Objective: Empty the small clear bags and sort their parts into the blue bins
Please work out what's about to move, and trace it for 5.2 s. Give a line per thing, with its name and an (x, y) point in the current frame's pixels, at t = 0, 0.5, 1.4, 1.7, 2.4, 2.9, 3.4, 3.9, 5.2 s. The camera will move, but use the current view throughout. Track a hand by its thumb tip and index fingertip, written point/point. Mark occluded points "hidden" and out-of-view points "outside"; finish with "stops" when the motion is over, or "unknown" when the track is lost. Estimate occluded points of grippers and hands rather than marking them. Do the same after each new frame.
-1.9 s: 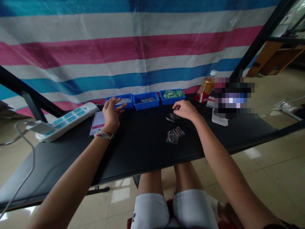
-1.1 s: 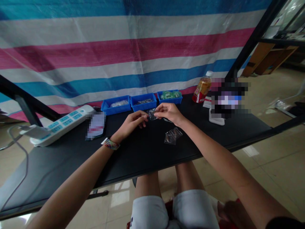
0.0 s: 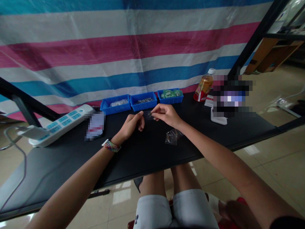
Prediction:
small clear bag: (149, 116) (147, 113) (147, 116) (134, 106) (123, 104) hidden hidden hidden hidden
thin metal pin: (168, 120) (168, 120) (168, 120) (168, 120) (159, 117) (152, 115) (151, 117) (150, 116) hidden
left hand: (145, 111)/(144, 128) (148, 116)/(147, 120) (144, 115)/(145, 117) (132, 107)/(131, 106) (117, 105)/(119, 103) (145, 114)/(147, 118) (150, 118)/(147, 119) (147, 115)/(145, 121) (148, 113)/(149, 116)
right hand: (150, 116)/(152, 115) (153, 113)/(149, 111) (153, 117)/(149, 118) (163, 109)/(160, 110) (166, 120)/(165, 119) (156, 116)/(157, 114) (151, 117)/(153, 115) (152, 118)/(154, 115) (170, 122)/(170, 121)

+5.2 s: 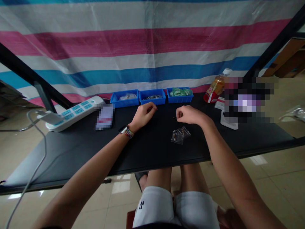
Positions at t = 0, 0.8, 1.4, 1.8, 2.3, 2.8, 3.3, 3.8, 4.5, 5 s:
small clear bag: (184, 132) (184, 132) (184, 132) (184, 132) (184, 132) (184, 132) (181, 128) stops
thin metal pin: (175, 118) (161, 112) (161, 112) (160, 111) (160, 106) hidden hidden hidden hidden hidden
thin metal pin: hidden hidden hidden hidden hidden hidden (171, 127) (167, 120) (161, 111) (161, 110)
right hand: (177, 121)/(177, 120) (161, 111)/(164, 112) (161, 110)/(163, 111) (162, 112)/(164, 111) (162, 106)/(164, 105) (172, 123)/(172, 120) (179, 128)/(177, 127) (166, 123)/(167, 122) (162, 111)/(164, 110) (162, 112)/(165, 111)

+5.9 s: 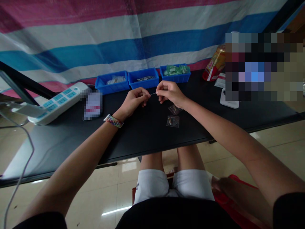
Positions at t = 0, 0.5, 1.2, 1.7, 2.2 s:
small clear bag: (175, 109) (175, 109) (172, 107) (149, 95) (149, 93)
thin metal pin: (153, 94) (153, 75) hidden hidden hidden
left hand: (151, 96)/(149, 96) (149, 96)/(145, 95) (151, 99)/(147, 98) (152, 94)/(149, 97) (149, 90)/(147, 100)
right hand: (154, 92)/(158, 91) (150, 78)/(156, 77) (174, 109)/(172, 104) (150, 94)/(154, 90) (152, 94)/(153, 96)

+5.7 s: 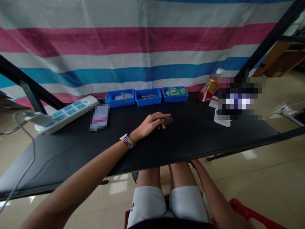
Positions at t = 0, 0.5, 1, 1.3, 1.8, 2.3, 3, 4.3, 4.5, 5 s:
small clear bag: (168, 120) (165, 118) (155, 108) (154, 108) (154, 107) (130, 83) hidden hidden hidden hidden
blue plastic bin: (120, 99) (120, 99) (120, 99) (120, 99) (120, 99) (120, 99) (123, 100) (165, 107) (170, 105) (178, 100)
bunch of clear bags: (123, 96) (123, 96) (123, 96) (123, 96) (123, 96) (124, 97) (126, 98) (148, 118) (148, 119) (154, 119)
left hand: (165, 119)/(172, 116) (164, 116)/(163, 113) (155, 107)/(152, 109) (152, 105)/(151, 112) (152, 107)/(150, 106) (131, 81)/(128, 82) (121, 105)/(121, 104) (149, 113)/(150, 113) (146, 117)/(148, 113) (154, 125)/(149, 112)

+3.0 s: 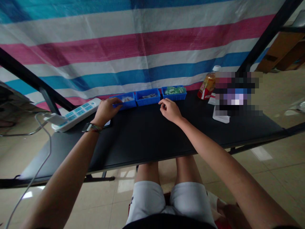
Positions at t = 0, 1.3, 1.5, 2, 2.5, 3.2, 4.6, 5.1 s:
blue plastic bin: (124, 101) (162, 107) (166, 105) (174, 99) (176, 98) (161, 110) (123, 96) (124, 96)
bunch of clear bags: (127, 99) (146, 117) (147, 118) (152, 118) (154, 118) (155, 121) stops
left hand: (123, 106)/(123, 105) (147, 112)/(148, 113) (146, 116)/(147, 113) (152, 123)/(148, 112) (158, 124)/(151, 109) (160, 126)/(155, 114) (109, 96)/(110, 99) (111, 98)/(110, 99)
right hand: (162, 108)/(158, 106) (161, 101)/(158, 101) (165, 98)/(163, 99) (175, 91)/(172, 92) (175, 92)/(175, 84) (159, 104)/(155, 100) (158, 108)/(152, 97) (157, 103)/(156, 102)

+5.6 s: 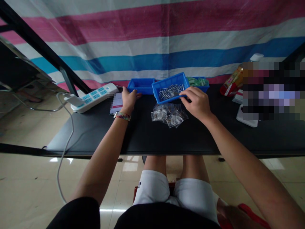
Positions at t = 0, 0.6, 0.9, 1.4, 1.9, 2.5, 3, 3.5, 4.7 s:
blue plastic bin: (171, 88) (178, 91) (193, 95) (201, 99) (181, 95) (177, 89) (191, 78) (168, 84) (169, 85)
bunch of clear bags: (169, 114) (169, 114) (172, 115) (173, 110) (160, 97) (162, 99) (167, 106) (170, 107) (170, 109)
pile of metal pins: (171, 92) (176, 97) (191, 100) (201, 106) (178, 109) (174, 119) stops
left hand: (136, 89)/(130, 82) (167, 90)/(171, 89) (180, 110)/(181, 96) (173, 113)/(174, 107) (164, 100)/(160, 100) (167, 101)/(163, 101) (170, 102)/(173, 100) (175, 109)/(177, 105) (174, 112)/(175, 108)
right hand: (182, 97)/(177, 98) (191, 97)/(199, 81) (198, 93)/(207, 79) (201, 96)/(211, 78) (175, 101)/(186, 76) (170, 101)/(180, 75) (194, 75)/(200, 63) (169, 73)/(173, 67) (180, 87)/(178, 88)

